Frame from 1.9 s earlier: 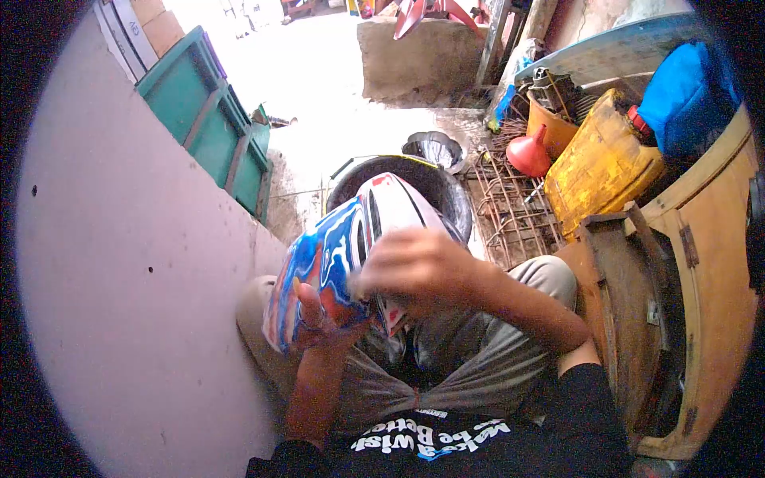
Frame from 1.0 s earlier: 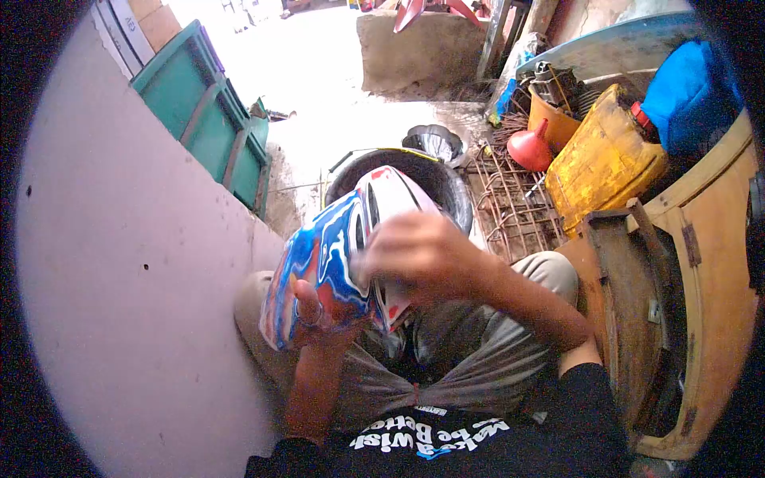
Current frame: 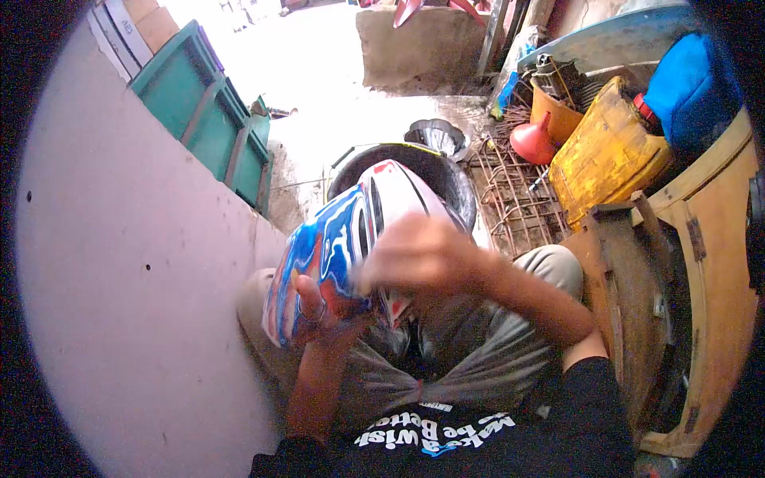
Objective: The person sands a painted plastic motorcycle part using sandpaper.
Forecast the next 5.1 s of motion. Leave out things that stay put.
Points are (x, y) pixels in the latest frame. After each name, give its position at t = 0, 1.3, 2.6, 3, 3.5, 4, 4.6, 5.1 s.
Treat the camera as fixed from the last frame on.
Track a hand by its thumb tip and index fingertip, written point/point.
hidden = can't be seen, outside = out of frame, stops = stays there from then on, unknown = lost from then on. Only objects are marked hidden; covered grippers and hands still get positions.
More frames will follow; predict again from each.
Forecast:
folded piece of sandpaper: (367, 280) (401, 200) (409, 205) (361, 281) (402, 212) (380, 235) (377, 237) (359, 280)
right hand: (387, 264)/(371, 254) (400, 225)/(387, 216) (401, 220)/(387, 211) (392, 270)/(374, 264) (396, 230)/(382, 222) (399, 229)/(386, 226) (395, 229)/(382, 224) (389, 257)/(373, 253)

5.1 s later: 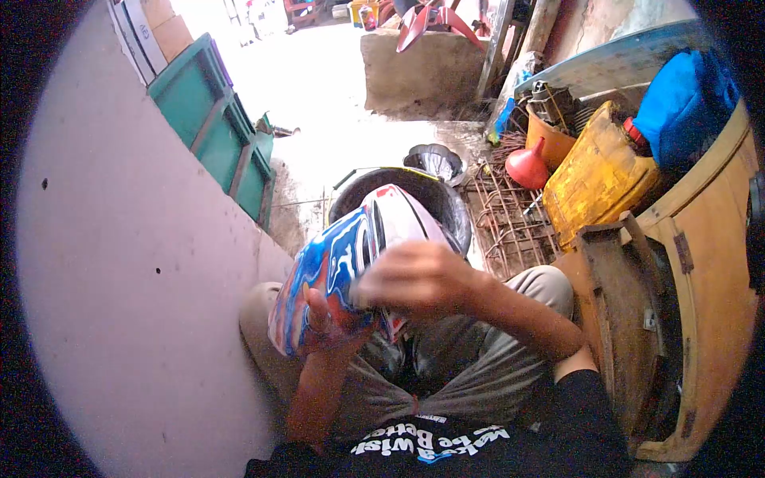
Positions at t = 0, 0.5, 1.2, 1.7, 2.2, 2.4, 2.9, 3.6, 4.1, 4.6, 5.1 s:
folded piece of sandpaper: (361, 294) (406, 221) (375, 259) (405, 213) (360, 289) (389, 234) (404, 219) (398, 240) (393, 245) (355, 314) (397, 238)
right hand: (389, 273)/(375, 269) (398, 238)/(386, 230) (393, 252)/(379, 246) (397, 230)/(384, 223) (385, 267)/(369, 263) (397, 235)/(387, 229) (391, 234)/(381, 225) (395, 243)/(390, 234) (395, 259)/(383, 252) (385, 288)/(370, 284) (395, 249)/(385, 242)

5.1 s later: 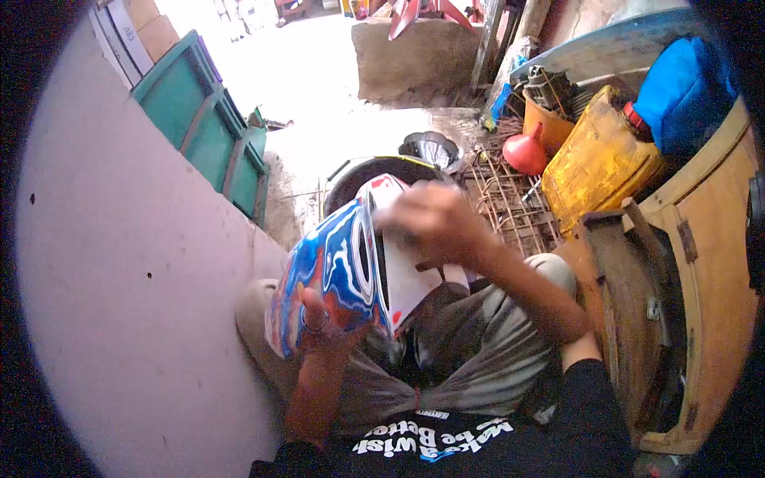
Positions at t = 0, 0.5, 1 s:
folded piece of sandpaper: (392, 229) (374, 264) (359, 287)
right hand: (391, 241)/(379, 234) (387, 272)/(375, 266) (383, 280)/(372, 271)

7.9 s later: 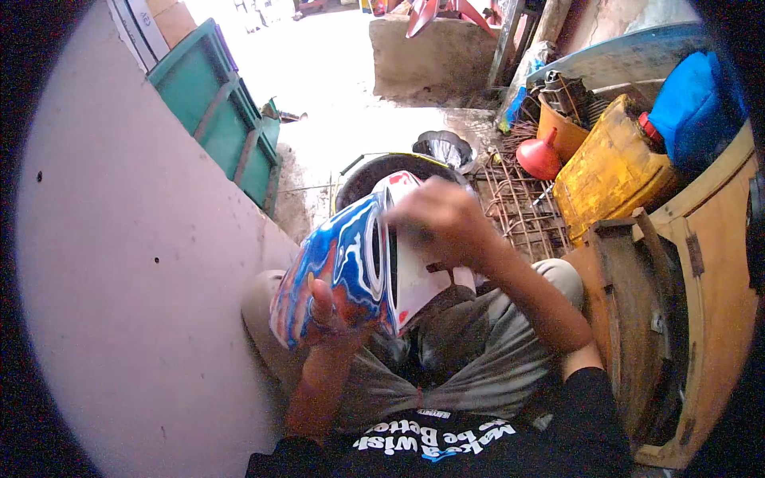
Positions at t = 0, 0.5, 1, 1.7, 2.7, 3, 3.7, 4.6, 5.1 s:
folded piece of sandpaper: (404, 227) (368, 291) (419, 206) (384, 261) (369, 300) (369, 291) (383, 254) (376, 278) (382, 259)
right hand: (404, 231)/(393, 222) (391, 278)/(378, 275) (406, 227)/(398, 217) (401, 267)/(387, 260) (395, 282)/(380, 276) (397, 270)/(385, 264) (400, 249)/(388, 240) (398, 262)/(386, 256) (398, 263)/(387, 258)

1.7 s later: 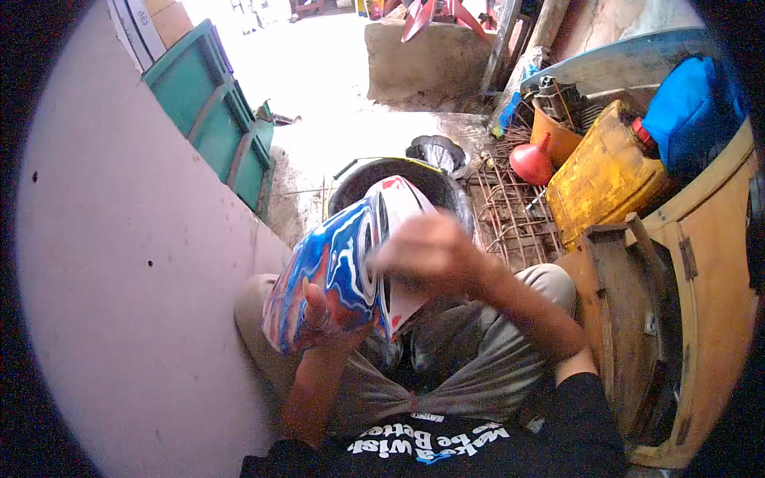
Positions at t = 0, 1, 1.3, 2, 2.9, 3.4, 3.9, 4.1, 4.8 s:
folded piece of sandpaper: (377, 265) (361, 304) (361, 295) (375, 258) (368, 283) (375, 263) (407, 217) (354, 302) (398, 232)
right hand: (393, 271)/(379, 265) (387, 287)/(372, 281) (389, 274)/(378, 269) (392, 254)/(381, 244) (390, 266)/(378, 261) (390, 268)/(380, 262) (399, 235)/(389, 227) (384, 274)/(371, 268) (398, 235)/(385, 224)

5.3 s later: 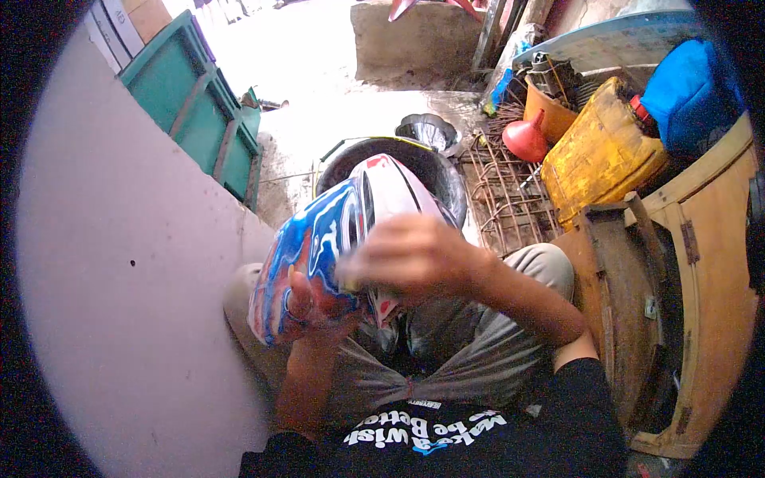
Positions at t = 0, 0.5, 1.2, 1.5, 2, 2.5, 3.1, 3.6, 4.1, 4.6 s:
folded piece of sandpaper: (348, 276) (404, 178) (386, 222) (384, 225) (383, 216) (341, 290) (340, 297) (396, 198) (356, 260) (348, 263)
right hand: (376, 252)/(364, 246) (395, 199)/(383, 191) (385, 228)/(365, 217) (381, 240)/(365, 232) (381, 220)/(368, 209) (373, 269)/(350, 260) (370, 269)/(356, 259) (383, 221)/(377, 211) (375, 246)/(363, 239) (376, 250)/(360, 243)

